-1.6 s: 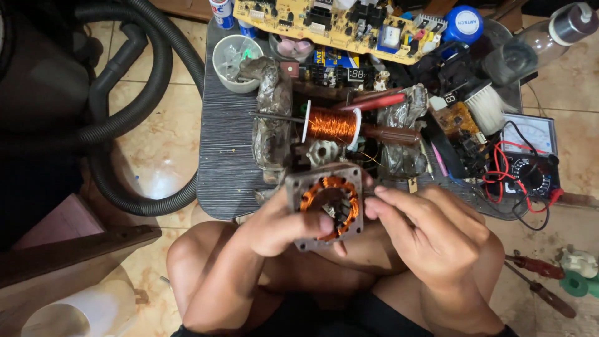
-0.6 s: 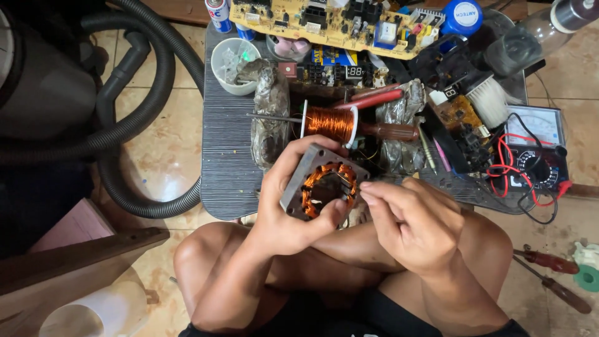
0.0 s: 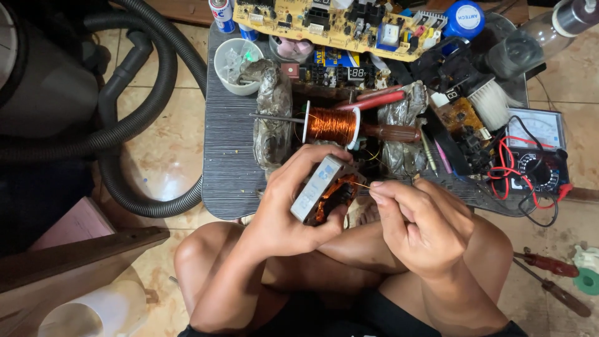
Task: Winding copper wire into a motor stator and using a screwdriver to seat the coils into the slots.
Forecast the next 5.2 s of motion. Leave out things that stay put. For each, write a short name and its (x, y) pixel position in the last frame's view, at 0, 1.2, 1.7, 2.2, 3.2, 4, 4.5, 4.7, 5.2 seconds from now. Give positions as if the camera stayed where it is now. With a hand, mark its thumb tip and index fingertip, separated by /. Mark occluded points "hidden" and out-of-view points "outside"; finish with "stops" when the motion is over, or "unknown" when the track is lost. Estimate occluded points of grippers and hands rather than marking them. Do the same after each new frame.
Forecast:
square motor stator with copper windings: (326, 192) (356, 206) (349, 226) (324, 197) (327, 189) (333, 189) stops
screwdriver with worn taped handle: hidden (341, 167) (341, 167) (362, 197) (397, 245) (390, 264) stops
left hand: (336, 214)/(344, 155) (351, 216)/(355, 156) (340, 215)/(353, 194) (303, 185)/(321, 164) (308, 181)/(313, 153) (313, 182)/(325, 154) (299, 193)/(328, 156) (299, 193)/(328, 154) (314, 182)/(331, 156)
right hand: (378, 186)/(382, 182) (384, 202)/(381, 185) (377, 184)/(385, 172) (379, 193)/(387, 175) (390, 268)/(404, 230) (379, 274)/(385, 251) stops

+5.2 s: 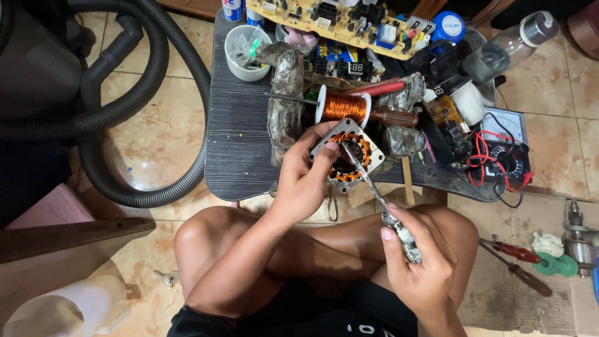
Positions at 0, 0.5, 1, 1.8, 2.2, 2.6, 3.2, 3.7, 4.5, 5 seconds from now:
square motor stator with copper windings: (346, 155) (347, 154) (353, 153) (357, 149) (359, 147) (359, 147) (357, 149) (358, 149) (367, 145) (354, 142)
screwdriver with worn taped handle: (393, 222) (396, 226) (431, 221) (410, 215) (421, 219) (425, 212) (424, 176) (424, 169) (430, 183) (455, 237)
left hand: (332, 147)/(344, 128) (342, 152)/(342, 129) (348, 157)/(348, 128) (347, 152)/(348, 122) (352, 155)/(356, 125) (351, 153)/(353, 122) (349, 152)/(352, 120) (347, 153)/(351, 119) (357, 150)/(358, 119) (344, 144)/(344, 114)
right hand: (385, 231)/(392, 208) (389, 232)/(394, 209) (424, 229)/(420, 199) (409, 230)/(405, 191) (412, 230)/(412, 195) (419, 222)/(410, 192) (430, 191)/(414, 165) (429, 179)/(416, 166) (430, 196)/(436, 184) (446, 251)/(448, 222)

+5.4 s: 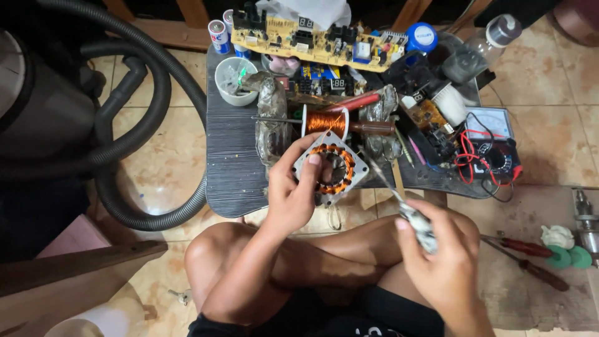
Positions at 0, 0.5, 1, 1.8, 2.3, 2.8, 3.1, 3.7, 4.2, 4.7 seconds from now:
square motor stator with copper windings: (330, 168) (341, 185) (349, 206) (344, 209) (328, 189) (332, 185) (334, 184) (338, 191) (357, 203) (353, 200)
screwdriver with worn taped handle: (412, 217) (385, 192) (354, 163) stops
left hand: (315, 157)/(326, 138) (325, 170)/(342, 150) (342, 195)/(357, 174) (340, 197)/(353, 180) (324, 179)/(330, 165) (327, 182)/(327, 164) (327, 181)/(333, 165) (322, 172)/(341, 166) (332, 186)/(356, 176) (339, 181)/(356, 184)
right hand: (402, 223)/(411, 202) (337, 174)/(345, 163) (373, 189)/(377, 160) (367, 190)/(373, 183) (344, 210)/(338, 189) (338, 214)/(333, 187) (331, 219)/(333, 197) (360, 210)/(363, 209) (363, 187)/(372, 182) (356, 182)/(374, 181)

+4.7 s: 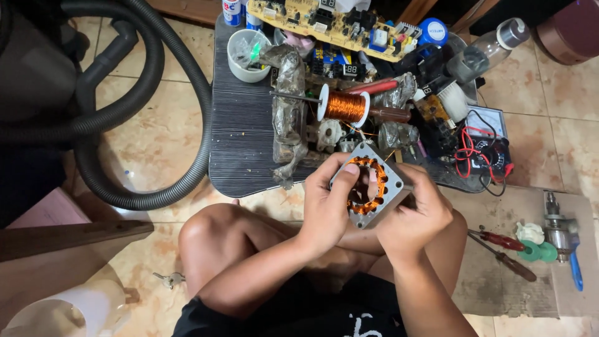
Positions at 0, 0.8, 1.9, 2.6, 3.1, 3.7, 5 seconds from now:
square motor stator with copper windings: (368, 185) (389, 183) (392, 182) (403, 183) (402, 188) (400, 193) (371, 173)
left hand: (355, 165)/(372, 169) (366, 173)/(380, 143) (371, 177)/(380, 158) (365, 170)/(381, 158) (374, 190)/(381, 157) (362, 192)/(382, 158) (337, 184)/(375, 154)
right hand: (373, 167)/(390, 168) (379, 172)/(396, 183) (400, 171)/(404, 191) (390, 171)/(402, 178) (391, 173)/(402, 173) (392, 176)/(402, 182) (390, 182)/(392, 184)

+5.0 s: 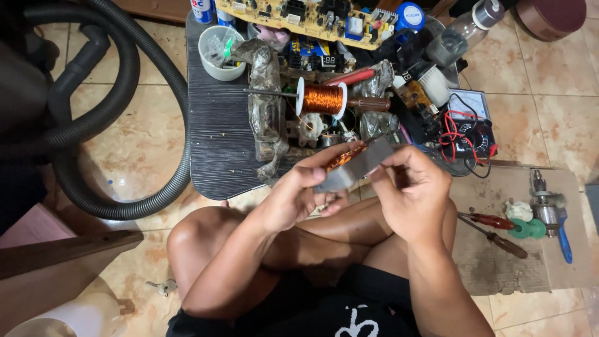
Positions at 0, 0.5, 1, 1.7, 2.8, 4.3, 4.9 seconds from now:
square motor stator with copper windings: (356, 164) (356, 164) (376, 143) (349, 154) (358, 170) (336, 166) (318, 181)
left hand: (320, 177)/(359, 144) (336, 161)/(349, 167) (357, 170)/(339, 175) (319, 166)/(331, 140) (333, 175)/(345, 139) (312, 164)/(352, 155) (308, 154)/(330, 151)
right hand: (375, 172)/(377, 174) (369, 170)/(374, 181) (374, 165)/(381, 174) (387, 180)/(398, 162) (350, 174)/(371, 178) (353, 171)/(358, 164) (317, 233)/(349, 164)

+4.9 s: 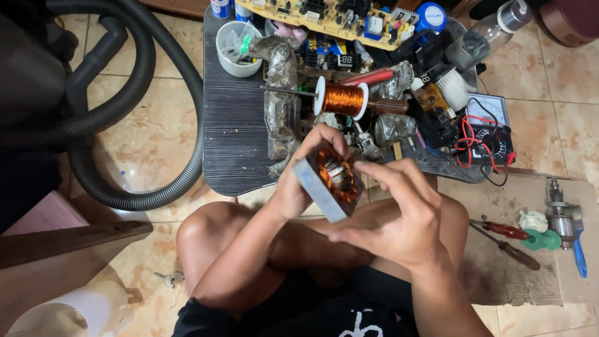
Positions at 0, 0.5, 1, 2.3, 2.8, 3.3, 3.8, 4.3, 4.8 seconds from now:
square motor stator with copper windings: (328, 181) (344, 190) (346, 176) (354, 183) (356, 192) (355, 175) (355, 177) (346, 172) (343, 163)
left hand: (319, 153)/(341, 151) (343, 180)/(361, 131) (337, 173)/(346, 147) (348, 164)/(358, 152) (350, 179)/(371, 171) (346, 167)/(358, 150) (348, 170)/(360, 158) (346, 156)/(354, 150) (340, 151)/(345, 145)
right hand: (326, 232)/(360, 163) (376, 188)/(369, 169) (367, 174)/(376, 169) (369, 170)/(368, 160) (369, 168)/(371, 161) (374, 173)/(374, 165) (374, 170)/(377, 164) (364, 171)/(365, 165) (349, 183)/(348, 164)

